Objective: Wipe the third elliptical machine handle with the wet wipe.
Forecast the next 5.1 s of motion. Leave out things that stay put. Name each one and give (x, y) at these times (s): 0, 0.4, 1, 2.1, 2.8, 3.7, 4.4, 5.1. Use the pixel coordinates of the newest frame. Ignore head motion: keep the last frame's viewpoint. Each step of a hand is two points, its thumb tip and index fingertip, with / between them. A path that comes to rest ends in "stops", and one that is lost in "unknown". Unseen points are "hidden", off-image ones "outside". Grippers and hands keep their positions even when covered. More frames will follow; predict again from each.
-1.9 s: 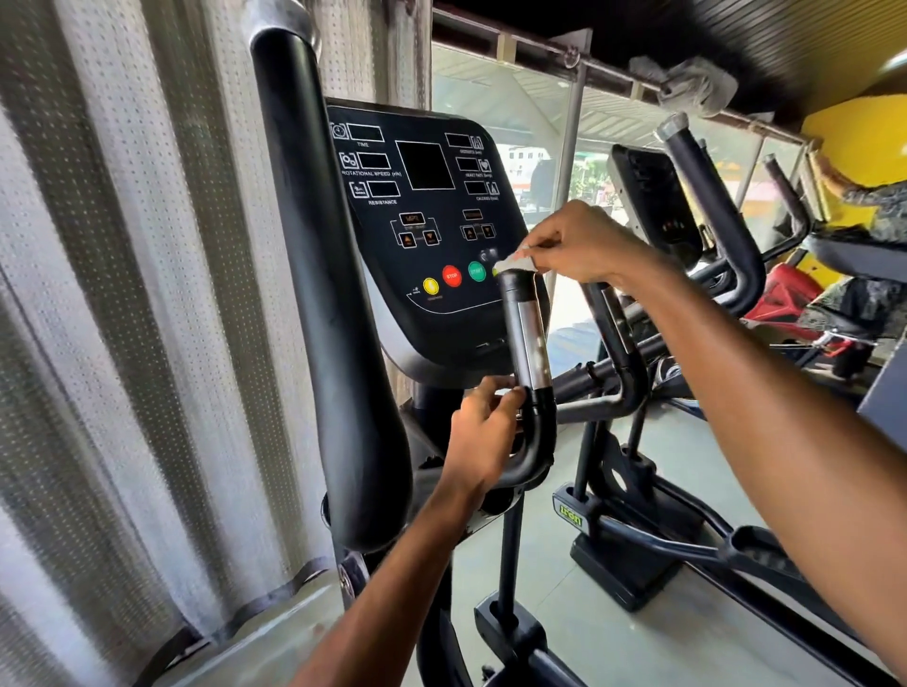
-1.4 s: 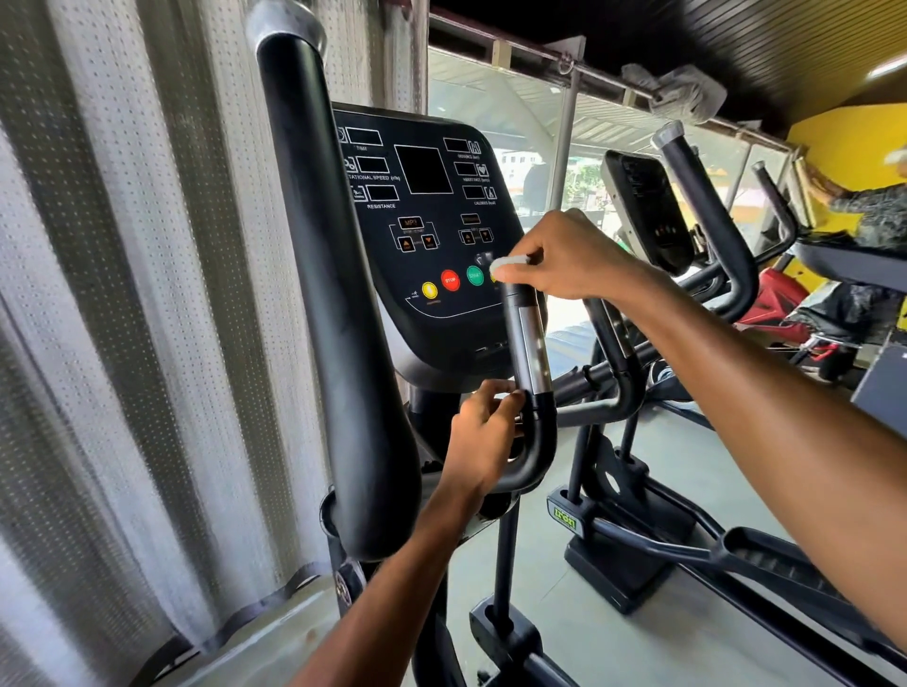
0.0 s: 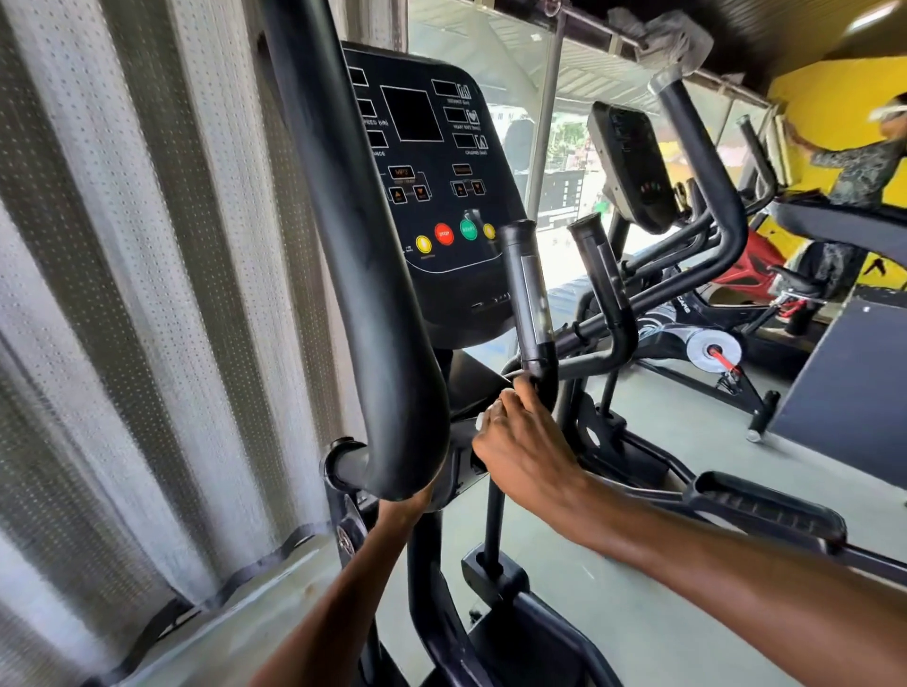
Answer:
white wet wipe: (480, 421) hidden hidden (529, 586) outside outside (562, 639) (604, 519)
left hand: (424, 469)/(421, 445) (421, 439)/(424, 451) (393, 460)/(410, 459) (514, 582)/(519, 587) outside outside (549, 664)/(509, 604) (596, 576)/(553, 444)
right hand: (512, 441)/(508, 452) (417, 474)/(420, 473) (418, 490)/(412, 494) (544, 602)/(535, 546) outside (598, 666)/(581, 623) (604, 647)/(573, 597) (648, 538)/(602, 453)

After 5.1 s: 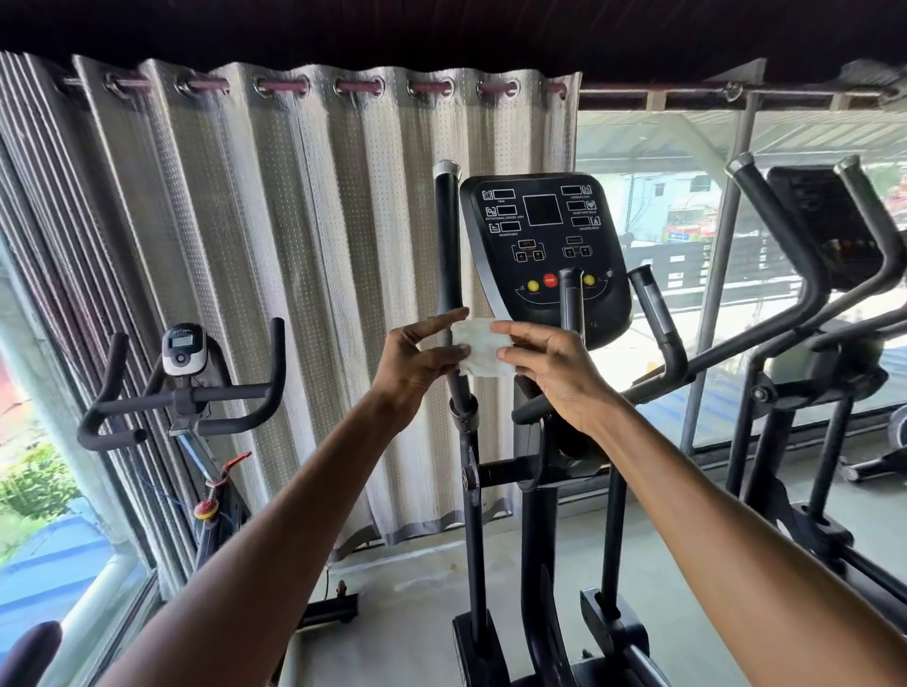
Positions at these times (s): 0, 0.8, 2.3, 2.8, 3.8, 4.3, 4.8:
white wet wipe: (483, 347) (473, 233) (433, 203) (435, 210) (446, 186) (433, 182) (427, 208)
left hand: (469, 354)/(468, 319) (466, 229)/(464, 227) (462, 243)/(437, 225) (458, 248)/(448, 235) (460, 249)/(452, 237) (459, 253)/(454, 256) (457, 270)/(454, 286)
right hand: (499, 359)/(492, 331) (490, 216)/(494, 233) (442, 193)/(436, 188) (447, 209)/(439, 202) (451, 190)/(453, 188) (436, 196)/(432, 191) (431, 211)/(429, 207)

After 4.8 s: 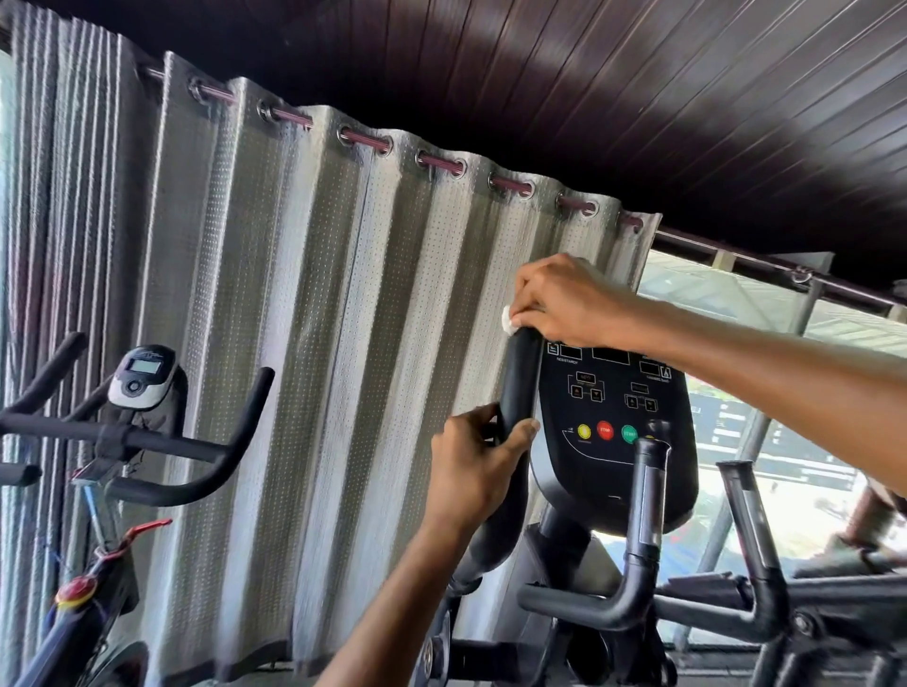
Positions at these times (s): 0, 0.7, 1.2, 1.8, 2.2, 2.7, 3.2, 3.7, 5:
white wet wipe: (507, 320) (504, 370) (525, 299) (514, 322) (519, 274) (552, 294) (521, 351) (516, 358) (512, 303)
left hand: (531, 418)/(518, 436) (532, 419)/(521, 435) (530, 422)/(524, 432) (530, 424)/(526, 428) (532, 426)/(526, 430) (531, 428)/(528, 431) (531, 429)/(529, 434) (527, 450)/(531, 450) (547, 461)/(536, 464)
right hand: (513, 326)/(509, 318) (517, 370)/(507, 363) (538, 302)/(536, 293) (526, 330)/(520, 321) (534, 270)/(537, 272) (550, 317)/(552, 305) (540, 367)/(536, 354) (532, 376)/(526, 364) (526, 298)/(524, 294)

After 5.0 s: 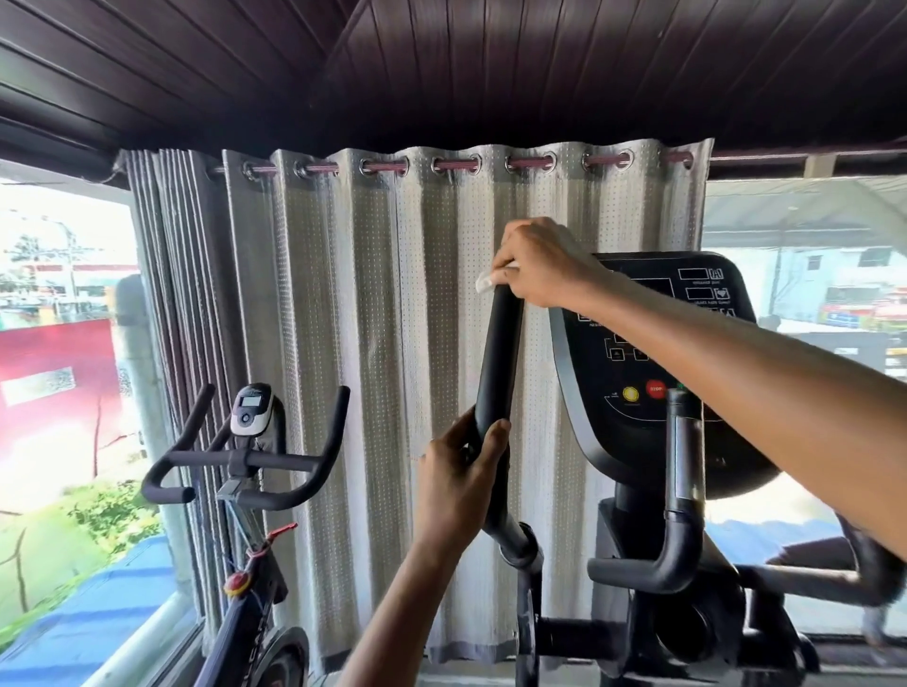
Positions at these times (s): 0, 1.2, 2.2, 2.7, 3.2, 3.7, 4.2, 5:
white wet wipe: (486, 282) (463, 384) (462, 443) (451, 416) (475, 350) (468, 425) (460, 404) (450, 448)
left hand: (509, 420)/(510, 426) (489, 465)/(494, 455) (473, 463)/(467, 424) (463, 424)/(454, 450) (480, 473)/(493, 493) (491, 491)/(492, 474) (487, 506)/(490, 475) (480, 505)/(486, 478)
right hand: (496, 273)/(496, 270) (473, 387)/(474, 385) (460, 439)/(453, 427) (450, 427)/(449, 409) (486, 354)/(481, 349) (488, 407)/(478, 409) (485, 399)/(476, 406) (465, 449)/(474, 447)

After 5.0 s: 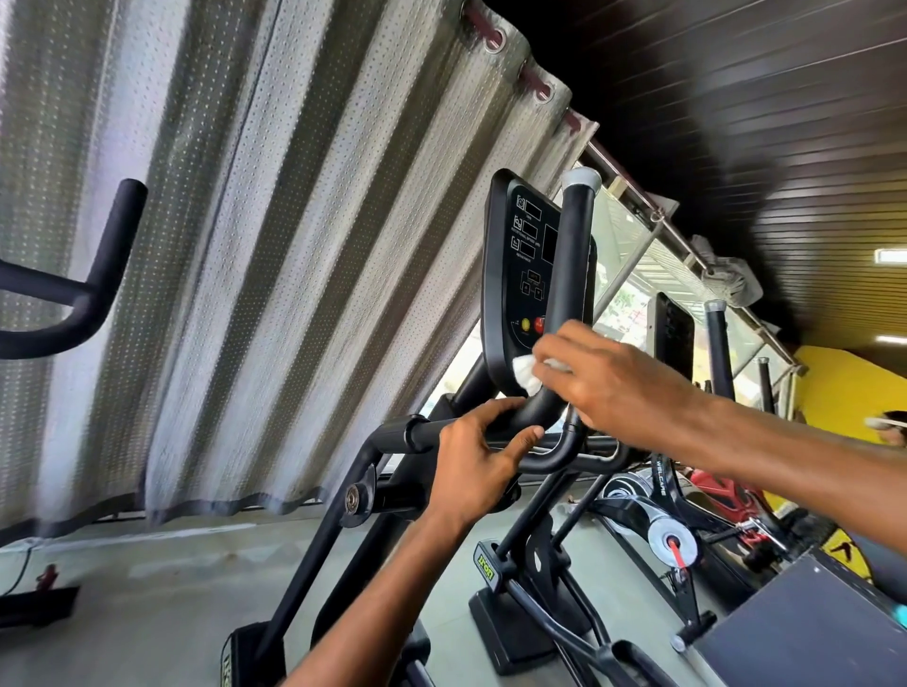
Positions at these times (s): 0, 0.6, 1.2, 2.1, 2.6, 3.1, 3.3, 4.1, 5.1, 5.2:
white wet wipe: (527, 373) (553, 225) (531, 339) (570, 363) (564, 296) (579, 212) (590, 237) (535, 406) (569, 378) (565, 377)
left hand: (538, 427)/(523, 399) (542, 405)/(528, 405) (501, 422)/(526, 410) (571, 389)/(548, 402) (586, 364)/(551, 316) (566, 354)/(564, 322) (585, 356)/(568, 319) (564, 402)/(553, 360) (508, 419)/(545, 405) (504, 416)/(540, 407)
right hand: (575, 384)/(552, 377) (600, 222)/(574, 216) (588, 347)/(551, 336) (575, 389)/(574, 382) (558, 316)/(555, 305) (571, 229)/(568, 220) (578, 262)/(570, 252) (534, 431)/(543, 413) (580, 402)/(571, 389) (581, 405)/(570, 390)

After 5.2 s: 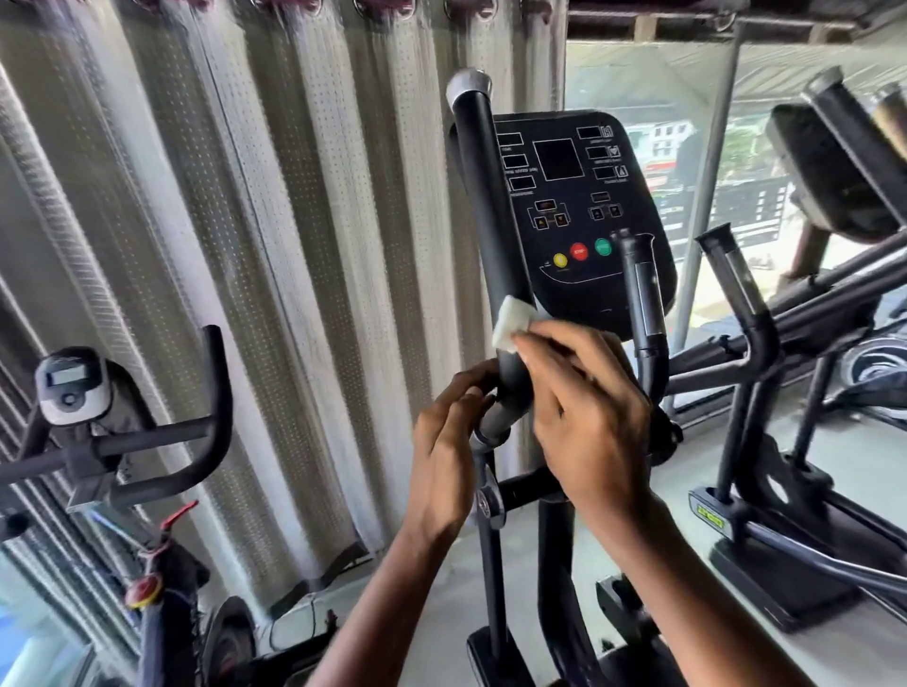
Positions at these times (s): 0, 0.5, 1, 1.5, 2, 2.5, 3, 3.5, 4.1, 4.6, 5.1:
white wet wipe: (512, 323) (508, 380) (477, 383) (469, 387) (462, 391) (467, 400) (473, 410) (466, 417) (482, 454) (488, 444) (498, 440)
left hand: (476, 394)/(513, 366) (476, 407)/(508, 389) (494, 425)/(503, 406) (493, 425)/(499, 412) (478, 444)/(502, 410) (479, 443)/(479, 411) (477, 449)/(475, 410) (472, 461)/(475, 414) (447, 462)/(471, 418) (452, 450)/(483, 415) (480, 430)/(496, 417)
right hand: (543, 346)/(530, 333) (546, 390)/(527, 377) (519, 400)/(506, 384) (448, 421)/(460, 410) (468, 404)/(481, 408) (466, 435)/(474, 421) (493, 439)/(498, 444) (482, 445)/(487, 452) (499, 480)/(488, 467) (489, 447)/(493, 435) (494, 436)/(501, 422)

